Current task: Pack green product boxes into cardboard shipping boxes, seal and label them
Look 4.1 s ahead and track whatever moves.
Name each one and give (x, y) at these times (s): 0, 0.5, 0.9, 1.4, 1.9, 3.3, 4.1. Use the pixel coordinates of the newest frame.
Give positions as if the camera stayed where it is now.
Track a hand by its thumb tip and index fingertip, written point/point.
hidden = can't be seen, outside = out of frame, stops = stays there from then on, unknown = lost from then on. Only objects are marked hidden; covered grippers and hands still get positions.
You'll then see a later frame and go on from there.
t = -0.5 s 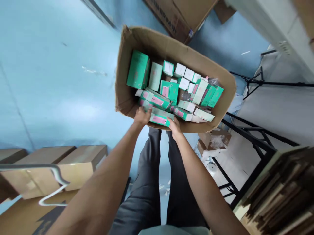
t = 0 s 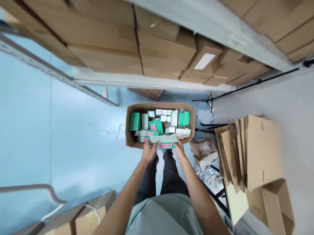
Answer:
green product box with pink bottle picture: (164, 142) (231, 191) outside outside outside outside outside
right hand: (172, 142)/(173, 139) (230, 194)/(232, 179) outside outside outside outside outside

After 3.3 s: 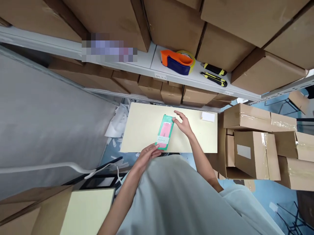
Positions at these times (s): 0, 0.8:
green product box with pink bottle picture: (165, 133) (149, 132)
left hand: (160, 144)/(161, 145) (138, 145)/(147, 147)
right hand: (173, 118)/(174, 112) (160, 122)/(160, 115)

